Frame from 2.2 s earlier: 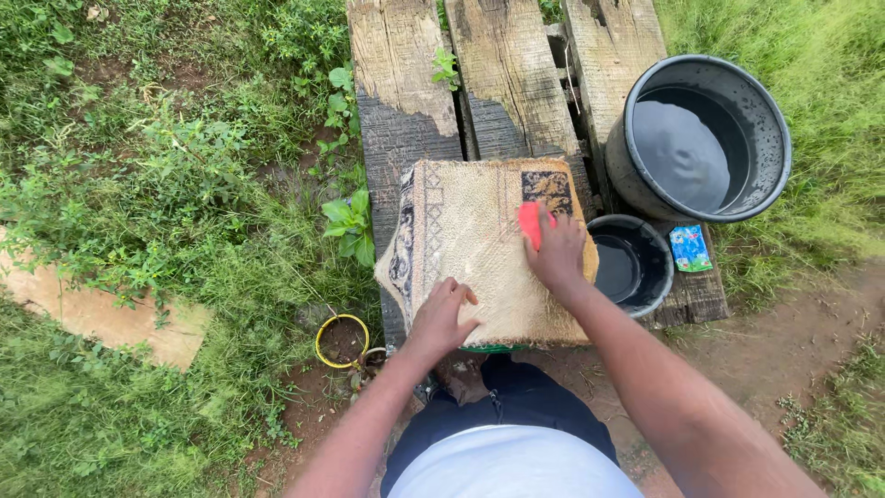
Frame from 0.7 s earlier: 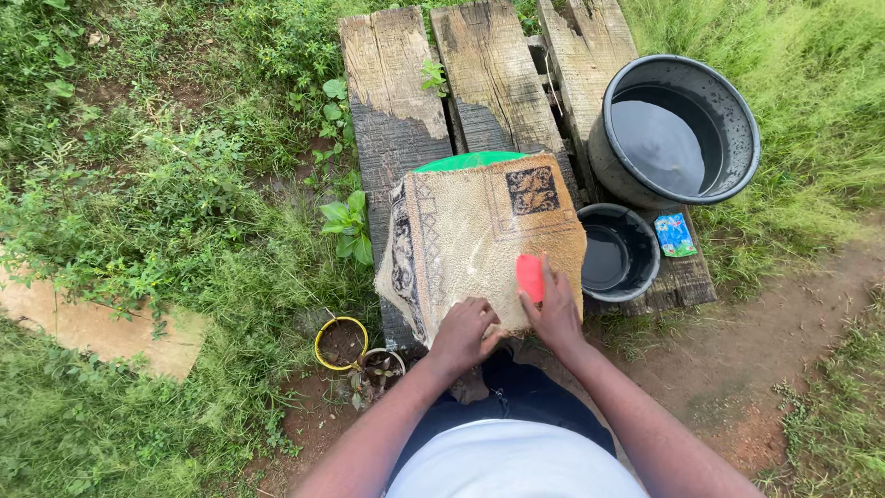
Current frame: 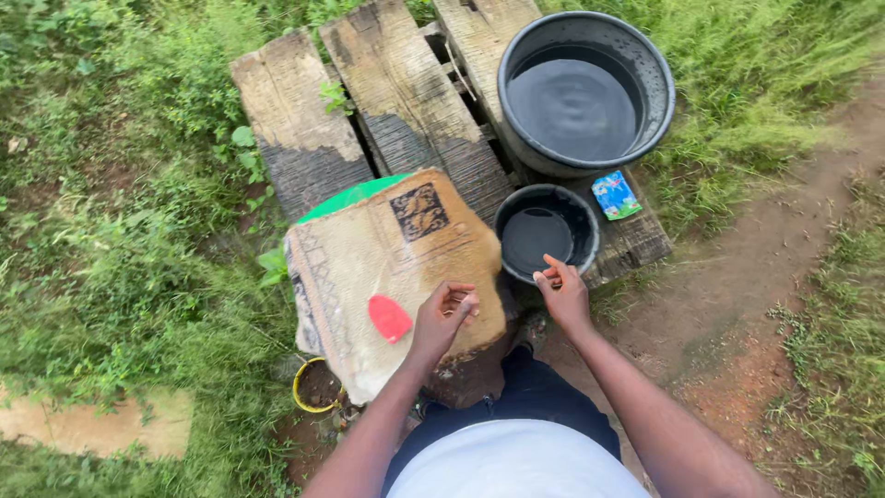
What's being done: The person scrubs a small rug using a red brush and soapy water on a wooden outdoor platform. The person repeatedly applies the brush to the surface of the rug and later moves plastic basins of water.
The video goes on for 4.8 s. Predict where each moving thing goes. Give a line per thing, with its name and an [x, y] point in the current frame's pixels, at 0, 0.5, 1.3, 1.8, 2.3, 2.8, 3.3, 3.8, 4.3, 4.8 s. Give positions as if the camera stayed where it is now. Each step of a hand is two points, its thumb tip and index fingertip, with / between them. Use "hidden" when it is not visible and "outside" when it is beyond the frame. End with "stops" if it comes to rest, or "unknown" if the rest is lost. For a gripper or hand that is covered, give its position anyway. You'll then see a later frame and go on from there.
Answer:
small black plastic basin: [546, 235] [546, 235] [660, 169] [677, 69] [637, 84] [610, 99] [526, 152] [512, 150] [595, 176] [631, 132]
left hand: [473, 300]/[473, 290] [492, 236]/[494, 226] [530, 209]/[528, 206] [554, 181]/[554, 178] [518, 228]/[519, 221] [476, 222]/[461, 204] [461, 217]/[435, 186] [465, 214]/[446, 177] [495, 221]/[469, 182] [502, 238]/[491, 208]
right hand: [537, 277]/[547, 257] [560, 243]/[580, 241] [674, 231]/[665, 237] [672, 120]/[675, 121] [641, 127]/[644, 129] [638, 144]/[642, 143] [576, 161]/[567, 134] [564, 154]/[568, 102] [656, 206]/[657, 192] [670, 151]/[675, 141]

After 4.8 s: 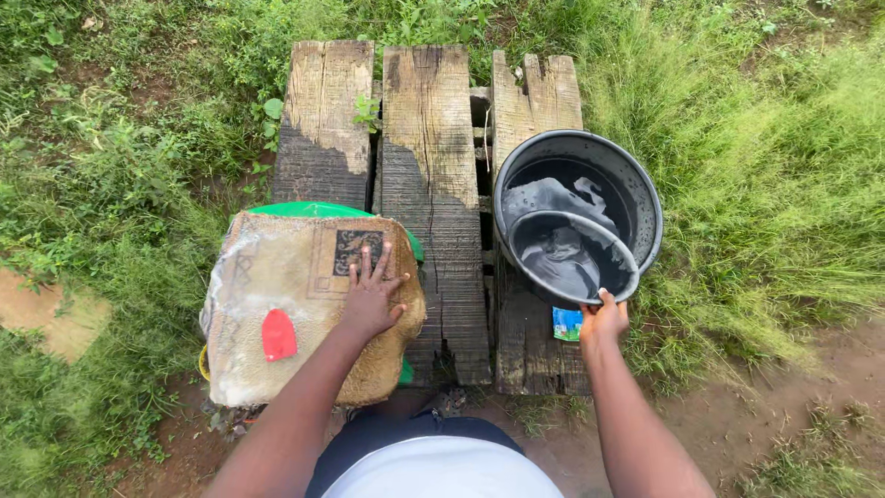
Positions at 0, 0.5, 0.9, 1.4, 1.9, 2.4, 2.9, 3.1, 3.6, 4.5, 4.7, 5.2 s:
red scrub brush: [278, 335] [278, 335] [278, 335] [258, 337] [231, 339] [316, 248] [301, 248] [322, 235] [277, 252] [285, 234] [249, 261] [282, 216]
small black plastic basin: [573, 257] [568, 210] stops
left hand: [405, 311]/[407, 277] [399, 317]/[408, 280] [349, 287]/[347, 257] [221, 340]/[223, 311] [228, 336]/[214, 283] [220, 343]/[220, 292] [223, 341]/[220, 291] [224, 343]/[220, 292] [228, 338]/[222, 291] [232, 335]/[219, 271] [230, 335]/[227, 272] [226, 337]/[228, 273]
right hand: [604, 289]/[613, 282] [581, 268]/[581, 267] [450, 328]/[447, 316] [256, 356]/[269, 305] [241, 359]/[228, 324] [310, 269]/[311, 245] [303, 265]/[305, 232] [312, 260]/[314, 227] [277, 270]/[271, 242] [287, 248]/[279, 225] [257, 282]/[246, 253] [277, 235]/[286, 205]

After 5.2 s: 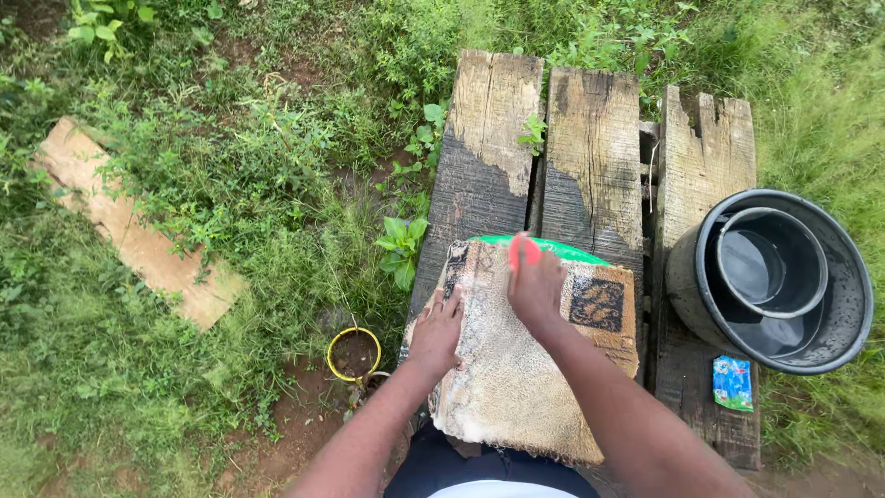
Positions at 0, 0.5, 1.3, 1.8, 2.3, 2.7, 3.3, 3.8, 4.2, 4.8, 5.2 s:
red scrub brush: [524, 253] [523, 280] [519, 348] [564, 344] [578, 312] [571, 293] [488, 331] [499, 259] [496, 240] [495, 308] [537, 330]
left hand: [457, 369]/[459, 302] [455, 374]/[458, 304] [455, 377]/[453, 305] [454, 377]/[453, 303] [458, 373]/[423, 323] [464, 374]/[435, 344] [460, 372]/[442, 339] [466, 373]/[445, 342] [467, 372]/[441, 338] [465, 368]/[444, 336] [461, 375]/[463, 321]
right hand: [513, 271]/[523, 241] [517, 299]/[522, 266] [525, 359]/[521, 323] [556, 372]/[555, 329] [560, 331]/[569, 296] [546, 317]/[547, 285] [495, 352]/[470, 327] [492, 286]/[480, 254] [489, 260]/[481, 228] [497, 325]/[486, 294] [535, 351]/[529, 319]

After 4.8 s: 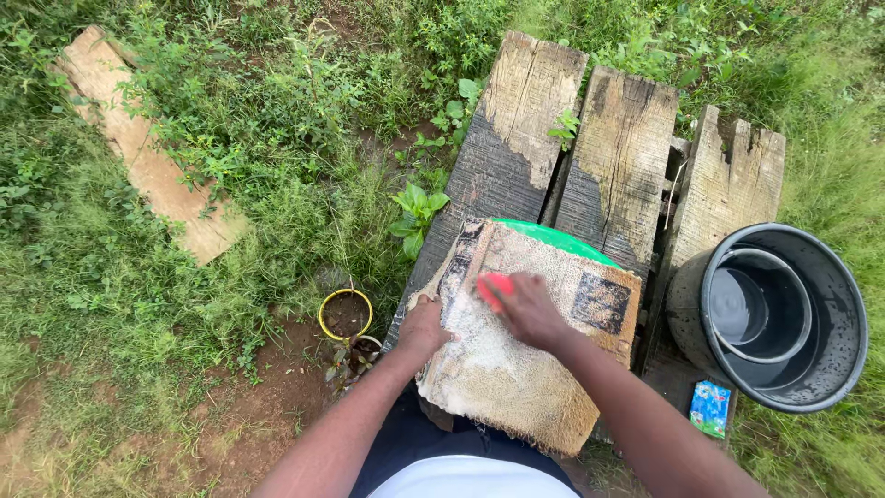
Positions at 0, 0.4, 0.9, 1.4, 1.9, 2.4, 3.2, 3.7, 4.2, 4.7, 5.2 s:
red scrub brush: [495, 289] [532, 318] [588, 356] [492, 394] [498, 377] [570, 337] [558, 284] [518, 276] [478, 293] [506, 277] [480, 351]
left hand: [454, 342]/[440, 308] [450, 347]/[462, 296] [447, 346]/[466, 287] [440, 347]/[458, 291] [446, 347]/[466, 290] [447, 345]/[465, 290] [448, 391]/[453, 354] [446, 393]/[456, 352] [438, 395]/[457, 353] [435, 395]/[457, 354] [433, 387]/[456, 352]
right hand: [493, 306]/[488, 274] [525, 338]/[526, 306] [559, 358]/[586, 335] [476, 412]/[497, 376] [498, 401]/[499, 358] [545, 351]/[561, 321] [537, 301]/[543, 270] [504, 293]/[512, 258] [480, 315]/[471, 280] [488, 299]/[490, 267] [485, 370]/[478, 330]

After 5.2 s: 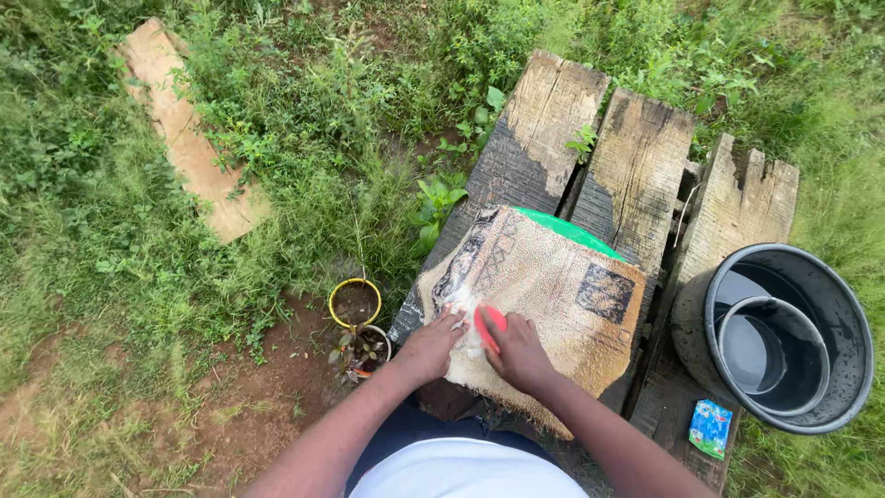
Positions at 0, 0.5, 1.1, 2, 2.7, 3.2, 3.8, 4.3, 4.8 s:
red scrub brush: [489, 325] [536, 325] [491, 339] [479, 277] [474, 277] [497, 324] [510, 305] [516, 273] [512, 238]
left hand: [440, 353]/[466, 323] [439, 342]/[460, 324] [482, 333]/[471, 318] [492, 296]/[500, 261] [479, 296]/[478, 276] [498, 328]/[498, 307] [511, 316]/[511, 294] [516, 276]/[512, 260] [516, 250]/[510, 231]
right hand: [492, 344]/[490, 305] [518, 343]/[524, 308] [485, 353]/[520, 319] [544, 351]/[558, 323] [542, 348]/[556, 320] [545, 347]/[560, 320] stops

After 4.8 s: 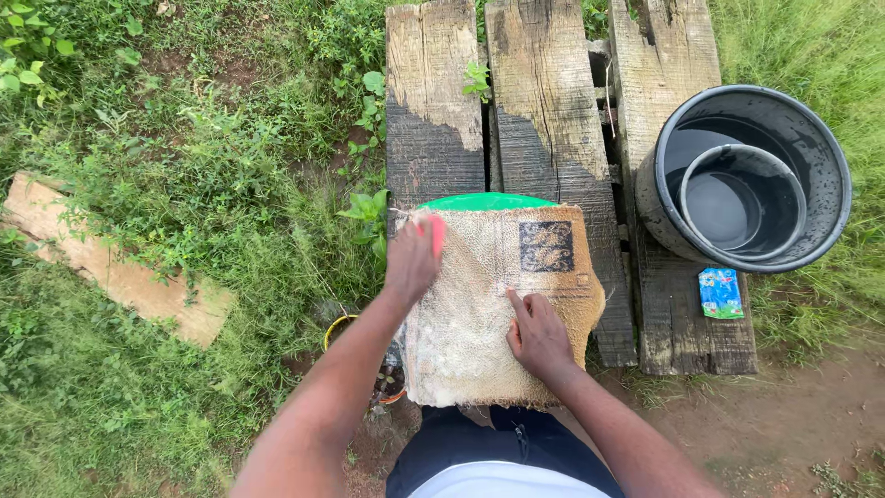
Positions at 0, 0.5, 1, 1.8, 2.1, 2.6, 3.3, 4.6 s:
red scrub brush: [431, 235] [490, 281] [465, 257] [410, 262] [419, 282] [433, 301] [425, 317] [476, 274]
left hand: [442, 245]/[427, 229] [486, 282]/[482, 268] [477, 266]/[467, 255] [419, 280]/[411, 263] [429, 299]/[415, 275] [440, 318]/[434, 298] [430, 334]/[422, 304] [480, 285]/[472, 253]

